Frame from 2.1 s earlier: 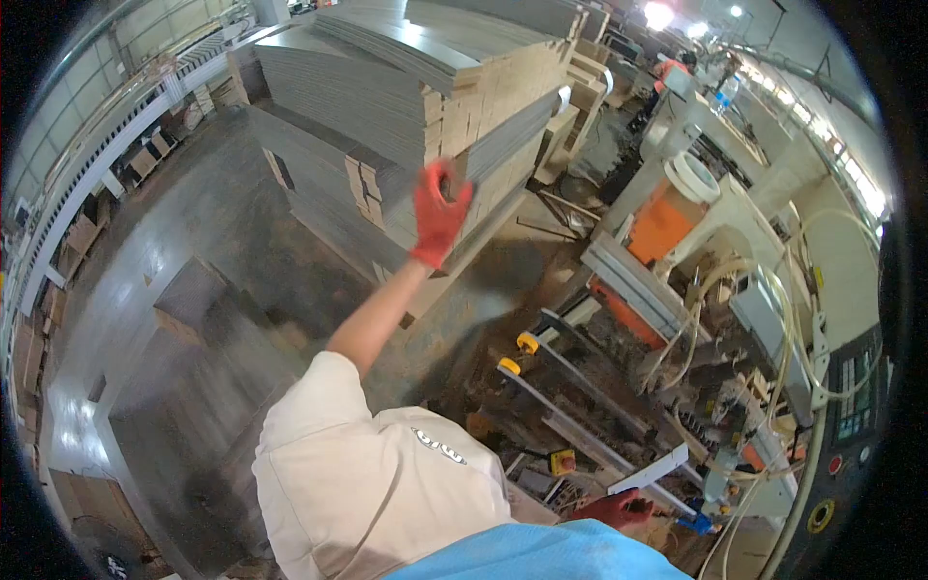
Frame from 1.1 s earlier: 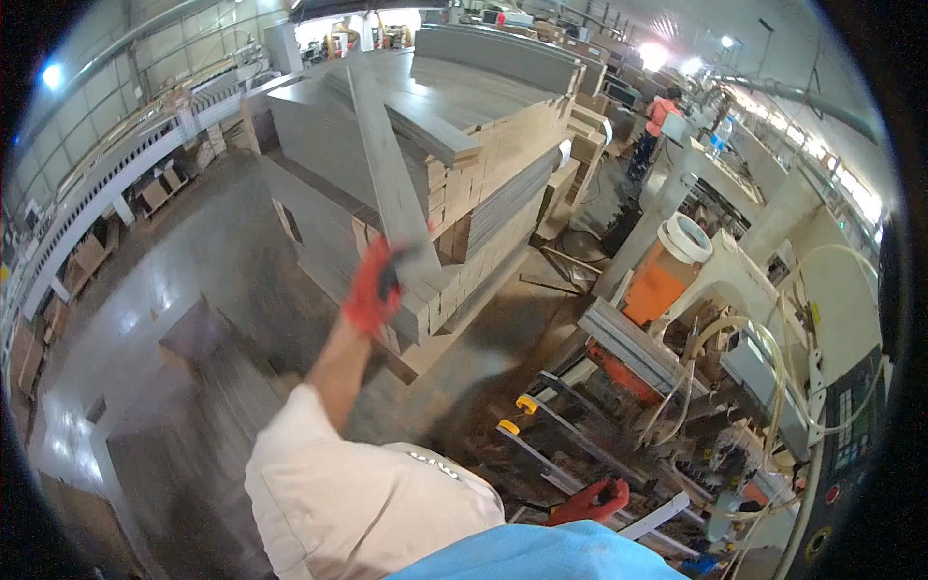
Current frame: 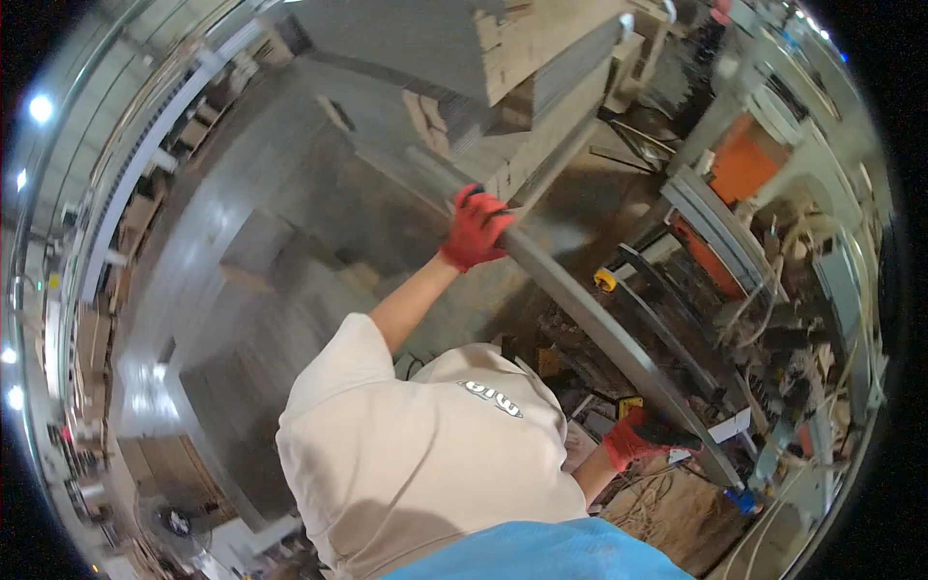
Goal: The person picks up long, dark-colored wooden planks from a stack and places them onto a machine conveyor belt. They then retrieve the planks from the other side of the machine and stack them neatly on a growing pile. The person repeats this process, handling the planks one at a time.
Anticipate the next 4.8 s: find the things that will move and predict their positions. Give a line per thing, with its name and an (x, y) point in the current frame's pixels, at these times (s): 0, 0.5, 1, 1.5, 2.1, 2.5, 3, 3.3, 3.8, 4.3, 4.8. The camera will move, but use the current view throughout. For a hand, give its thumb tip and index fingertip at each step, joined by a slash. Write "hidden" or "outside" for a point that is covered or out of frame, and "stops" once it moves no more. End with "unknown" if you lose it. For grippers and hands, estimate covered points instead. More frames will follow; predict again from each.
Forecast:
long gray wooden plank: (558, 283) (601, 270) (598, 236) (613, 211) (610, 214) (606, 214) (616, 226) stops
short white push stick: (716, 434) (719, 414) (684, 455) (696, 419) (704, 399) (713, 391) stops
left hand: (510, 239)/(511, 220) (532, 231)/(544, 203) (538, 204)/(551, 178) (569, 191)/(568, 169) (570, 200)/(565, 175) stops
right hand: (695, 435)/(697, 401) (684, 419)/(708, 441) (658, 459)/(668, 457) (664, 444)/(691, 435) (682, 437)/(681, 430) (683, 438)/(695, 421) (689, 435)/(695, 416) (679, 430)/(690, 422) (684, 433)/(697, 417) (679, 432)/(707, 416) (678, 428)/(702, 416)

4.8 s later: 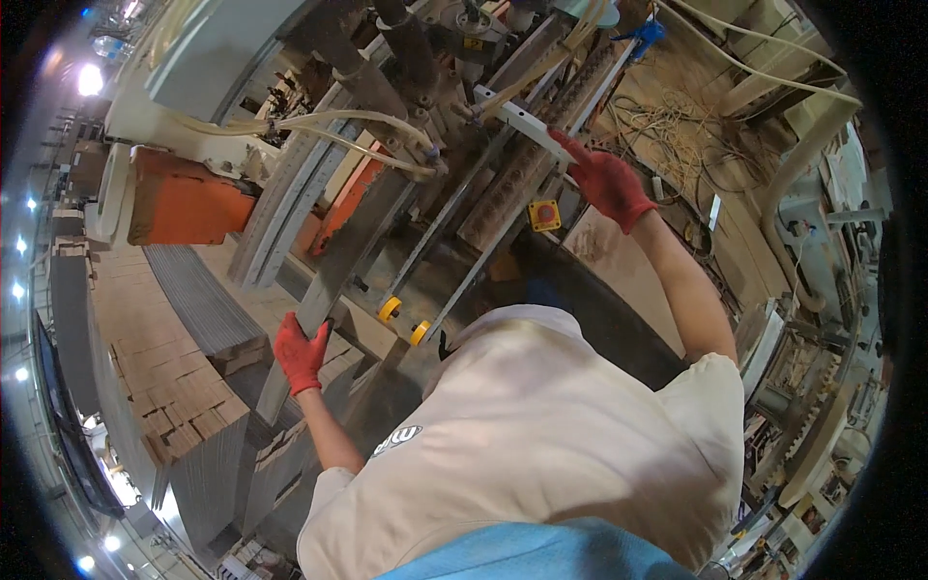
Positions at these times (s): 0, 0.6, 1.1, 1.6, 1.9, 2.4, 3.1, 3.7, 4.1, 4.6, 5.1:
long gray wooden plank: (336, 268) (333, 263) (337, 252) (362, 282) (400, 342) (476, 419) (582, 517) (620, 543) (620, 536) hidden hidden
short white push stick: (525, 123) (515, 121) (516, 121) (558, 106) (559, 105) (573, 119) stops
left hand: (324, 323)/(297, 320) (325, 321)/(296, 317) (327, 316)/(301, 307) (356, 361)/(324, 353) (394, 423)/(362, 424) (493, 501)/(481, 517) (641, 465)/(648, 478) (632, 523)/(640, 525) (635, 521)/(650, 524) (651, 486)/(656, 476) (547, 461)/(545, 466)
right hand: (573, 168)/(558, 133) (570, 164)/(560, 154) (568, 163)/(554, 139) (574, 128)/(573, 101) (584, 124)/(586, 93) (507, 316)/(483, 303) (549, 510)/(540, 515) (581, 400)/(576, 400) (582, 392)/(574, 390) (587, 348)/(588, 345) (599, 381)/(586, 368)

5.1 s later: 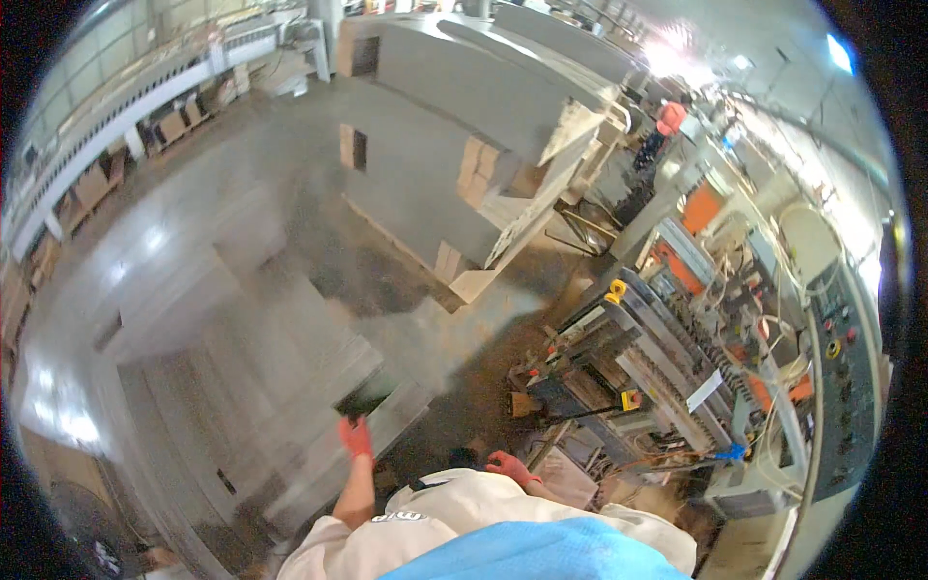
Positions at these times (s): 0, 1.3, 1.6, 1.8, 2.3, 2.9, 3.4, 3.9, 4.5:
long gray wooden plank: (508, 54) (519, 54) (580, 95) (621, 145) (634, 231) (611, 277) (622, 271) stops
short white push stick: (703, 391) (703, 391) (703, 391) (703, 391) (703, 391) (707, 383) (693, 395) (698, 374) (692, 376)
left hand: (361, 417)/(348, 414) (554, 82)/(542, 78) (591, 124)/(595, 132) (619, 128)/(630, 139) (570, 242)/(572, 223) (585, 267)/(584, 247) (598, 256)/(596, 240) stops
right hand: (481, 466)/(487, 456) (639, 339)/(641, 336) (640, 343)/(643, 340) (639, 342)/(641, 340) (694, 319)/(701, 308) (684, 374)/(698, 378) (669, 420)/(679, 421) (681, 401)/(699, 386) (681, 403)/(690, 395)

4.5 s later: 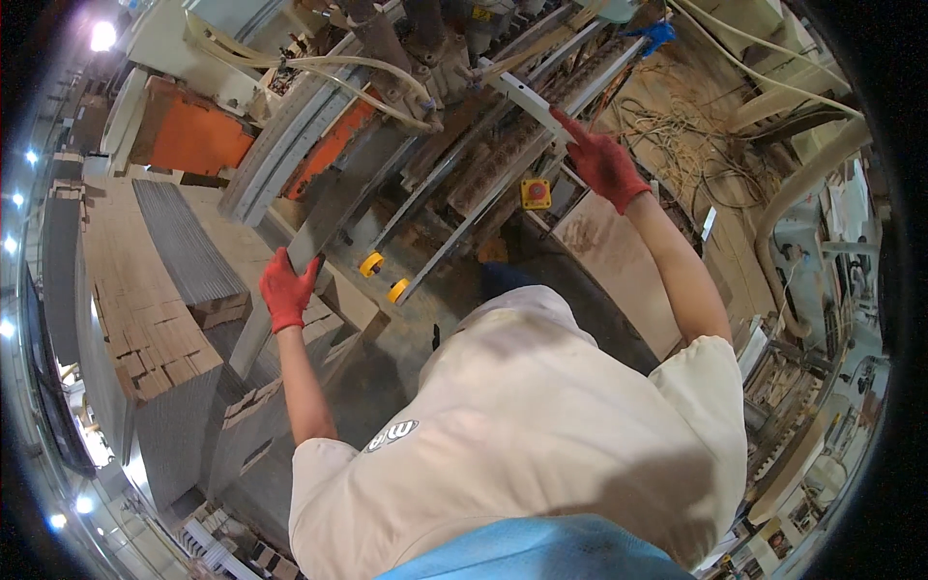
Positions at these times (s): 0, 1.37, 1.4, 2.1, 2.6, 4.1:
long gray wooden plank: (322, 220) (326, 208) (325, 209) (321, 213) (322, 210) (504, 430)
short white push stick: (528, 100) (532, 100) (530, 101) (529, 104) (526, 102) (582, 88)
left hand: (316, 259)/(289, 256) (314, 252)/(290, 249) (314, 253)/(290, 250) (318, 253)/(288, 246) (307, 257)/(280, 242) (577, 475)/(563, 496)
right hand: (571, 137)/(559, 109) (566, 144)/(555, 112) (567, 146)/(555, 113) (569, 144)/(548, 115) (560, 146)/(545, 113) (447, 362)/(450, 376)

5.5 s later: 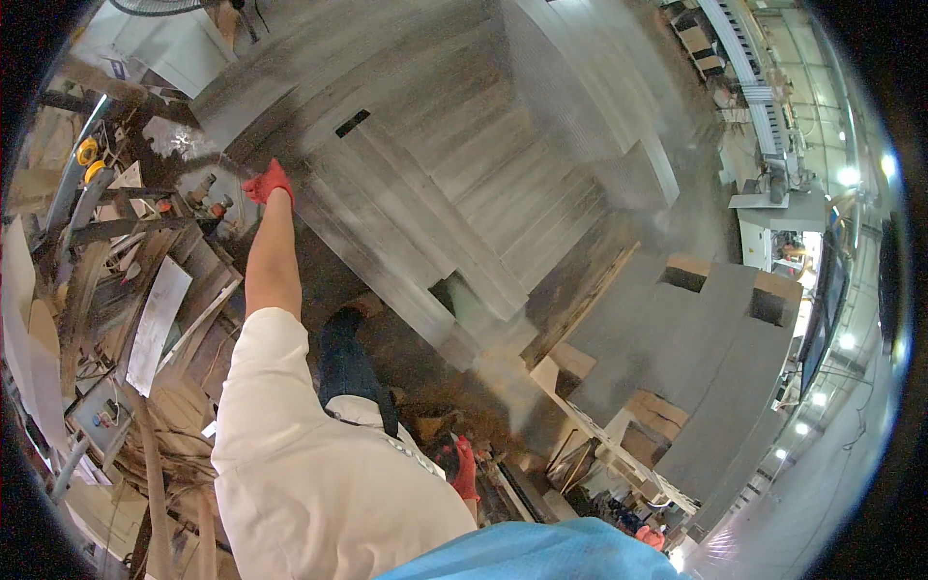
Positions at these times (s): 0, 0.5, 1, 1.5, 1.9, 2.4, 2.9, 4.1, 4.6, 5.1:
long gray wooden plank: hidden hidden (730, 442) (730, 442) (736, 429) (707, 461) (640, 473) (556, 480) (562, 480) (552, 481)
left hand: (276, 159)/(252, 179) (271, 166)/(262, 170) (478, 381)/(482, 370) (650, 534)/(668, 524) (690, 512)/(695, 504) (668, 529)/(662, 529) (626, 537)/(626, 538) (574, 509)/(588, 505) stops
right hand: (461, 447)/(454, 440) (437, 446)/(438, 440) (529, 525)/(539, 533) (513, 542)/(507, 539) (518, 538)/(515, 539) (519, 540)/(515, 538) (519, 545)/(521, 542) outside outside/(420, 579) outside

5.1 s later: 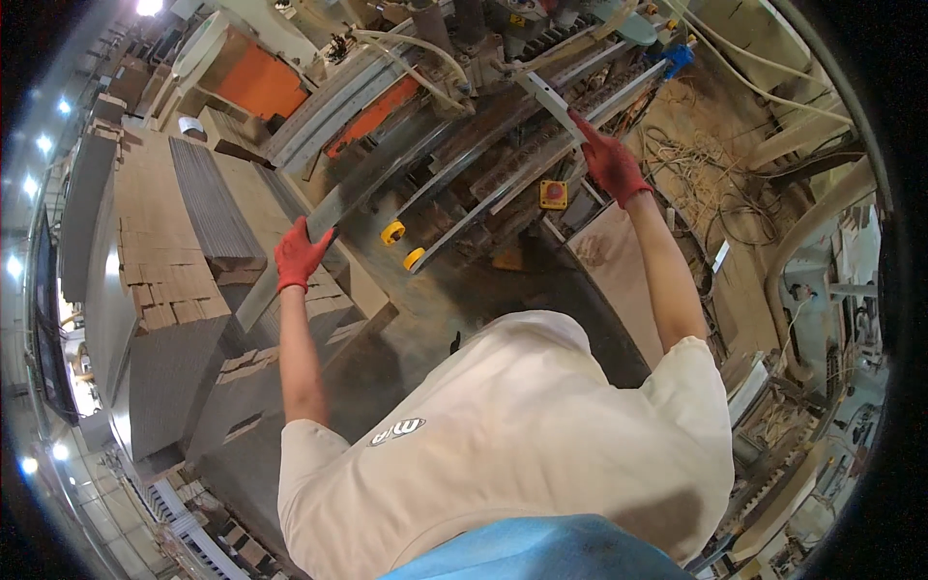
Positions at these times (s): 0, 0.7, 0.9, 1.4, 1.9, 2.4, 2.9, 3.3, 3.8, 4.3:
long gray wooden plank: (348, 196) (354, 189) (350, 192) (349, 193) (352, 191) (355, 188) (355, 183) (353, 188) (351, 190) (396, 276)
short white push stick: (552, 104) (556, 104) (555, 104) (558, 104) (551, 108) (544, 103) (546, 101) (544, 103) (553, 89) (591, 108)
left hand: (331, 231)/(306, 230) (344, 224)/(316, 220) (345, 224)/(317, 220) (344, 220)/(316, 218) (338, 227)/(314, 223) (333, 233)/(311, 222) (336, 228)/(313, 212) (331, 229)/(314, 207) (331, 235)/(314, 213) (373, 346)/(348, 336)
right hand: (588, 144)/(574, 121) (592, 147)/(574, 108) (590, 147)/(573, 108) (590, 145)/(576, 109) (588, 155)/(571, 117) (583, 156)/(568, 116) (578, 150)/(566, 109) (576, 146)/(564, 111) (584, 142)/(579, 102) (612, 125)/(619, 104)

